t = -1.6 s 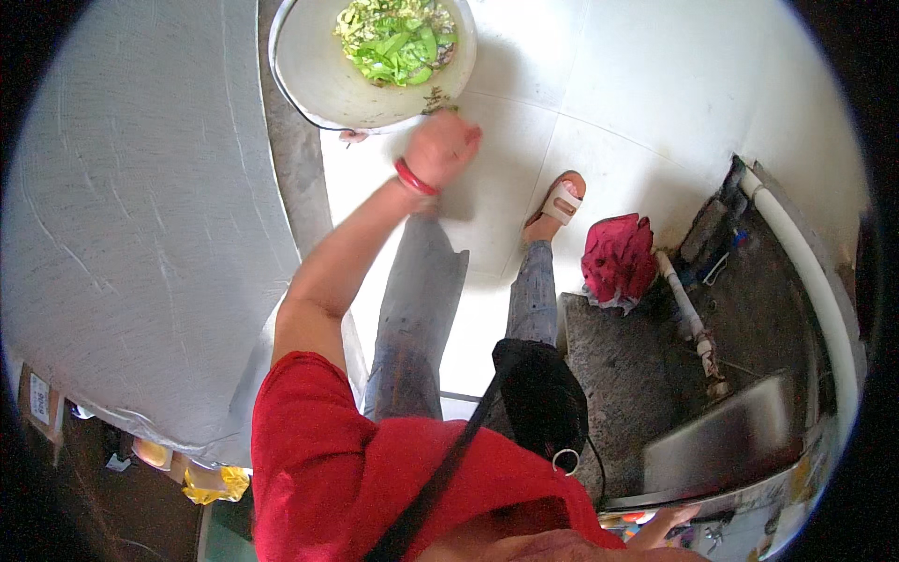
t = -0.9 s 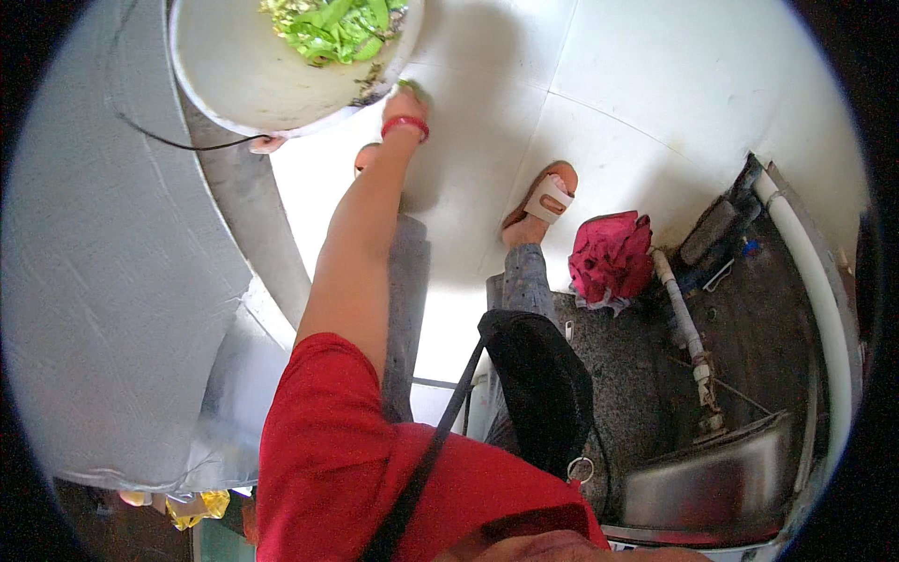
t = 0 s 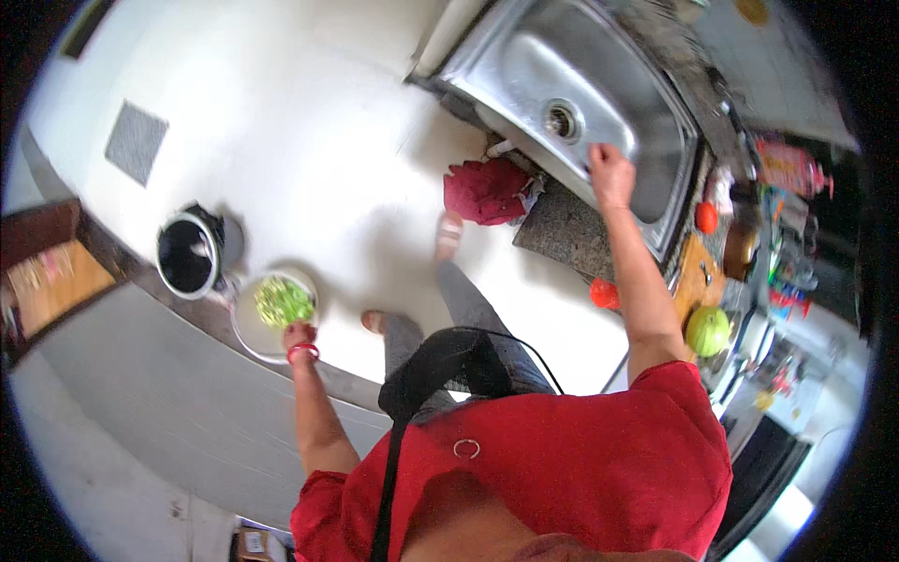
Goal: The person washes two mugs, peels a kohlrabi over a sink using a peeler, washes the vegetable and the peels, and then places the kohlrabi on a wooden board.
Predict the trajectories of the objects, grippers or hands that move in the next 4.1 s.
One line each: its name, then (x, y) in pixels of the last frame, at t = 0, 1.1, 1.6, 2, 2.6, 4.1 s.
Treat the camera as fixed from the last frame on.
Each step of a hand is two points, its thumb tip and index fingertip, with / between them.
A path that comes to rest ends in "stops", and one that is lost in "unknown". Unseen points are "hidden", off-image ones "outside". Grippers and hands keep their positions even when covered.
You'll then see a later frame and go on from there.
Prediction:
small metal peeler: (705, 274) (705, 274) (705, 274) (705, 274) (705, 274) (785, 179)
left hand: (298, 319)/(301, 322) (566, 115)/(568, 121) (658, 114)/(664, 121) (668, 117)/(671, 124) (657, 97)/(664, 111) (522, 127)/(521, 112)
right hand: (594, 147)/(598, 152) (728, 96)/(723, 104) (731, 105)/(730, 112) (695, 124)/(690, 118) (677, 113)/(677, 105) (777, 191)/(779, 188)

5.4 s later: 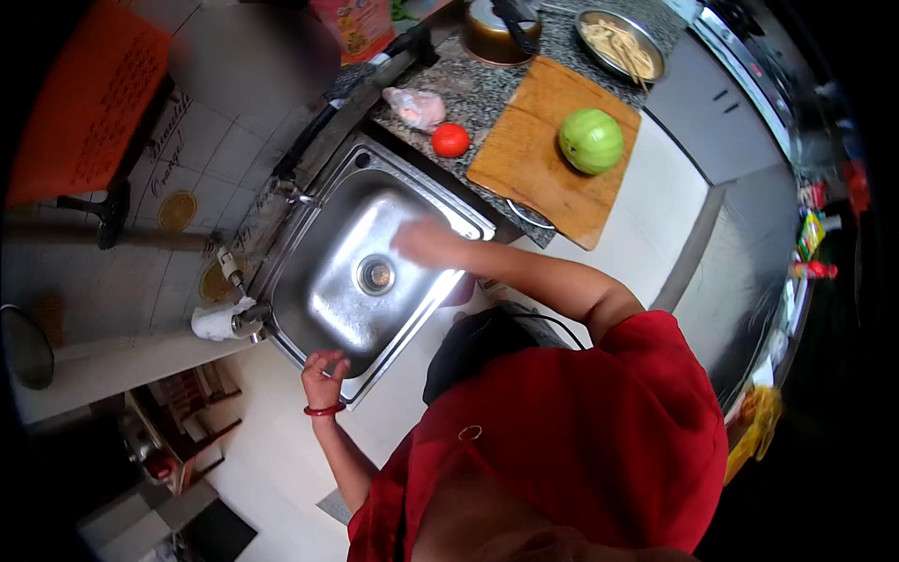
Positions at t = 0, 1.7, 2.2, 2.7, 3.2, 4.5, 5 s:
pale green peeled vegetable: (591, 140) (591, 140) (591, 140) (588, 140) (571, 108) (578, 99) (578, 99)
left hand: (344, 366)/(340, 357) (690, 314)/(695, 316) (664, 245)/(665, 239) (559, 156)/(548, 159) (537, 108)/(536, 113) (530, 220)/(502, 237) (529, 218)/(514, 233)
right hand: (402, 252)/(397, 249) (687, 326)/(685, 328) (689, 277)/(688, 281) (604, 127)/(598, 128) (589, 103)/(582, 112) (623, 125)/(626, 122) (627, 129)/(632, 125)

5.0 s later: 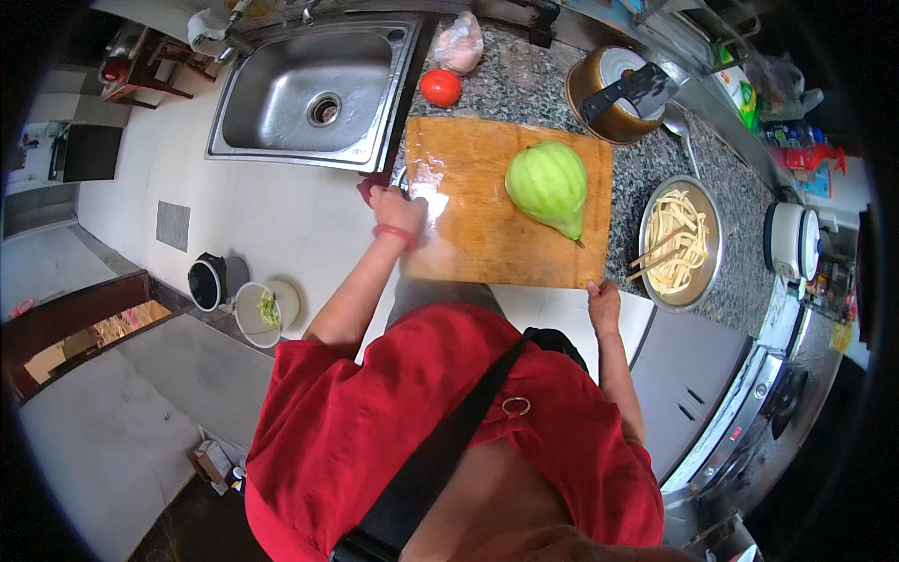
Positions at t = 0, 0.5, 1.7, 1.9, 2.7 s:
wooden cutting board: (508, 202) (528, 204) (517, 186) (517, 186) hidden
left hand: (417, 202)/(399, 197) (441, 193)/(421, 188) (362, 224)/(363, 219) (332, 275)/(335, 272) (316, 369)/(318, 371)
right hand: (589, 283)/(598, 290) (607, 281)/(613, 290) (578, 300)/(576, 303) (524, 276)/(524, 280) (243, 127)/(248, 119)

